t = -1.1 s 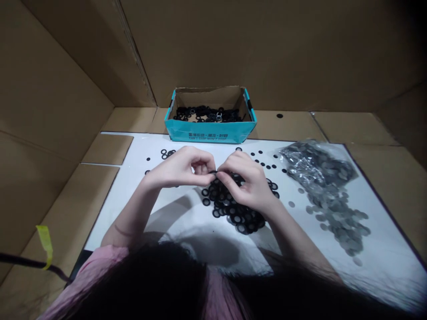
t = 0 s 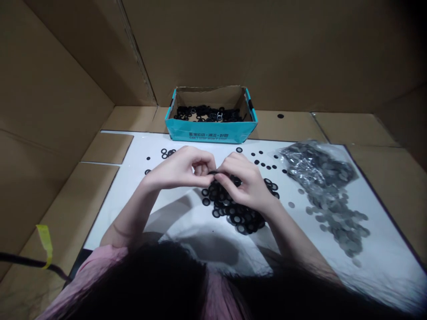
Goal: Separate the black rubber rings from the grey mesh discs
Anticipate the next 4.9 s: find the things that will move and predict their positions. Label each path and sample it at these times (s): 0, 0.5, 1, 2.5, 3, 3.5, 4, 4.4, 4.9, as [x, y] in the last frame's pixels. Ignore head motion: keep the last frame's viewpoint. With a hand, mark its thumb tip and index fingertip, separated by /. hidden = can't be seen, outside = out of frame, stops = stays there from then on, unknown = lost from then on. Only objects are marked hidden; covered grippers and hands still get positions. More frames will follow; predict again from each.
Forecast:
black rubber ring with mesh centre: [213, 172] [216, 171] [221, 166] [226, 161] [222, 165] [223, 164] [232, 165] [227, 165] [225, 163]
left hand: [213, 180]/[209, 180] [218, 177]/[211, 176] [222, 174]/[218, 174] [227, 168]/[221, 168] [222, 171]/[217, 172] [221, 170]/[218, 170] [229, 171]/[235, 158] [219, 169]/[232, 159] [223, 168]/[221, 169]
right hand: [217, 173]/[221, 182] [220, 170]/[221, 180] [226, 166]/[226, 178] [230, 162]/[229, 173] [226, 165]/[226, 175] [226, 165]/[226, 175] [233, 157]/[231, 173] [231, 162]/[226, 169] [229, 166]/[227, 174]

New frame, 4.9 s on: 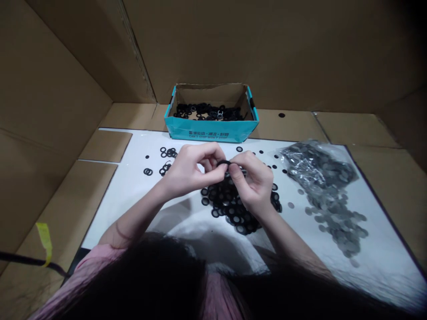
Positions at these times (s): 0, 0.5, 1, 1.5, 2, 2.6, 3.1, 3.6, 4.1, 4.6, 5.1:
black rubber ring: hidden hidden hidden hidden hidden hidden hidden [169, 144] [204, 157] [226, 165] [224, 163]
grey mesh disc: hidden hidden hidden hidden hidden hidden hidden [324, 205] [287, 181] [230, 169] [225, 164]
left hand: [224, 168]/[221, 169] [237, 177]/[235, 163] [233, 175]/[229, 161] [226, 176]/[226, 154] [176, 161]/[173, 156] [174, 151]/[172, 145] unknown
right hand: [230, 166]/[227, 174] [232, 159]/[230, 173] [231, 162]/[225, 168] [233, 166]/[229, 163] [243, 177]/[233, 172] [309, 184]/[299, 179] [316, 203]/[317, 196] [326, 207]/[324, 202] [284, 181]/[287, 181] [228, 165]/[240, 157] [224, 162]/[228, 178]

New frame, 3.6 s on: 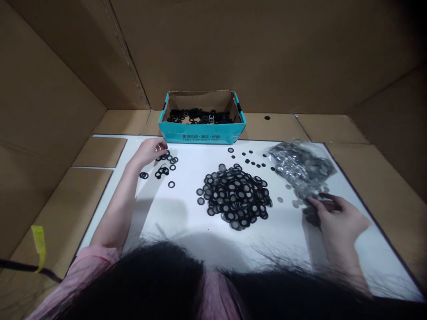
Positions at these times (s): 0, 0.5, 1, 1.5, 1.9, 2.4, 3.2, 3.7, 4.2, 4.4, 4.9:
black rubber ring: [164, 148] [197, 159] [216, 164] [215, 162] [217, 165] [220, 168] [218, 173] [216, 164] [209, 171] [211, 164] [221, 161]
grey mesh disc: [310, 198] [273, 177] [221, 167] [215, 162] [217, 165] [220, 169] [218, 174] [216, 165] [209, 172] [212, 165] [221, 163]
left hand: [168, 151]/[168, 149] [199, 156]/[196, 158] [219, 168]/[209, 165] [221, 165]/[212, 164] [219, 168]/[213, 167] [224, 179]/[214, 173] [220, 186]/[209, 180] [219, 172]/[212, 172] [211, 178]/[203, 180] [215, 171]/[210, 174] [224, 166]/[216, 167]
right hand: [311, 200]/[310, 196] [270, 177]/[273, 177] [219, 164]/[229, 156] [215, 161]/[220, 176] [216, 168]/[221, 177] [221, 173]/[224, 183] [220, 173]/[223, 182] [219, 162]/[224, 177] [212, 170]/[216, 180] [215, 166]/[221, 179] [223, 164]/[227, 177]

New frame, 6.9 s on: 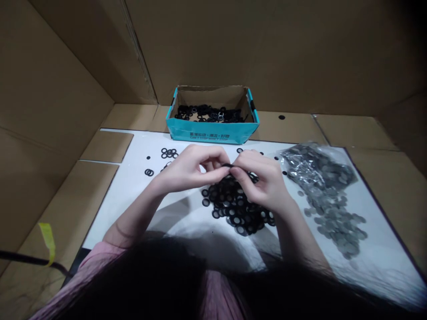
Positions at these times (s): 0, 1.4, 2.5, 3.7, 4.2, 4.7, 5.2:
left hand: [228, 172]/[225, 173] [233, 176]/[236, 162] [238, 184]/[237, 163] [242, 179]/[232, 166] [240, 180]/[232, 163] [239, 178]/[233, 164] [227, 163]/[223, 166]
right hand: [231, 168]/[238, 181] [236, 160]/[236, 179] [237, 161]/[237, 179] [237, 162]/[230, 169] [232, 164]/[222, 163] [232, 165]/[222, 168] [231, 165]/[231, 164]

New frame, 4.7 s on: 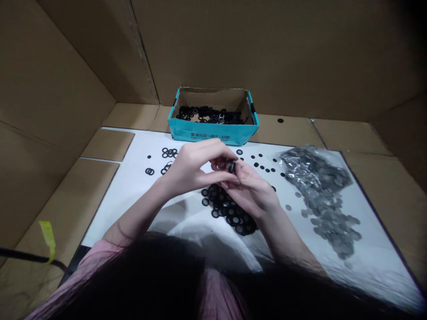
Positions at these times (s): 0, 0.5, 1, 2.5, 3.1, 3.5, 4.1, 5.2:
black rubber ring: hidden hidden hidden hidden hidden hidden [166, 145] [234, 165]
grey mesh disc: hidden hidden hidden hidden hidden hidden [338, 210] [237, 168]
left hand: [239, 178]/[234, 164] [228, 163]/[224, 166] [236, 163]/[221, 166] [185, 155]/[183, 154] [174, 151]/[173, 147] unknown
right hand: [233, 165]/[223, 168] [232, 165]/[231, 164] [227, 169]/[229, 156] [256, 185]/[248, 171] [335, 206]/[335, 188] [322, 212]/[330, 208] [336, 209]/[343, 215] [237, 165]/[244, 168]

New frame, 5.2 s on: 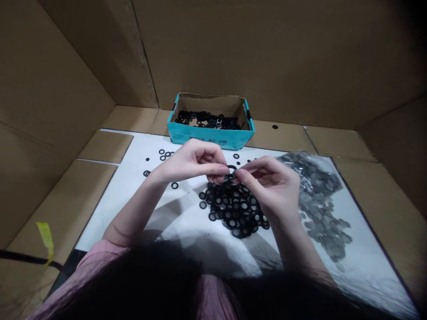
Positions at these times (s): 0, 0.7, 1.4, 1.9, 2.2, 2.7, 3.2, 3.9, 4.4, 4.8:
black rubber ring: [231, 170] [227, 161] [227, 167] [230, 168] [232, 173] [234, 176] [230, 171] [224, 165] [222, 171] [224, 171]
grey mesh disc: [234, 172] [228, 162] [227, 167] [230, 168] [232, 173] [233, 177] [231, 172] [224, 167] [222, 172] [224, 172]
left hand: [231, 173]/[224, 172] [232, 158]/[228, 164] [230, 169]/[222, 168] [236, 162]/[225, 168] [240, 174]/[226, 174] [239, 181]/[225, 178] [233, 178]/[225, 178] [230, 172]/[223, 173] [224, 178]/[218, 179] [228, 178]/[219, 178]
right hand: [234, 170]/[241, 172] [230, 165]/[223, 156] [221, 171]/[227, 177] [224, 174]/[231, 183] [228, 180]/[231, 185] [227, 185]/[231, 189] [231, 174]/[233, 184] [228, 170]/[229, 181] stops

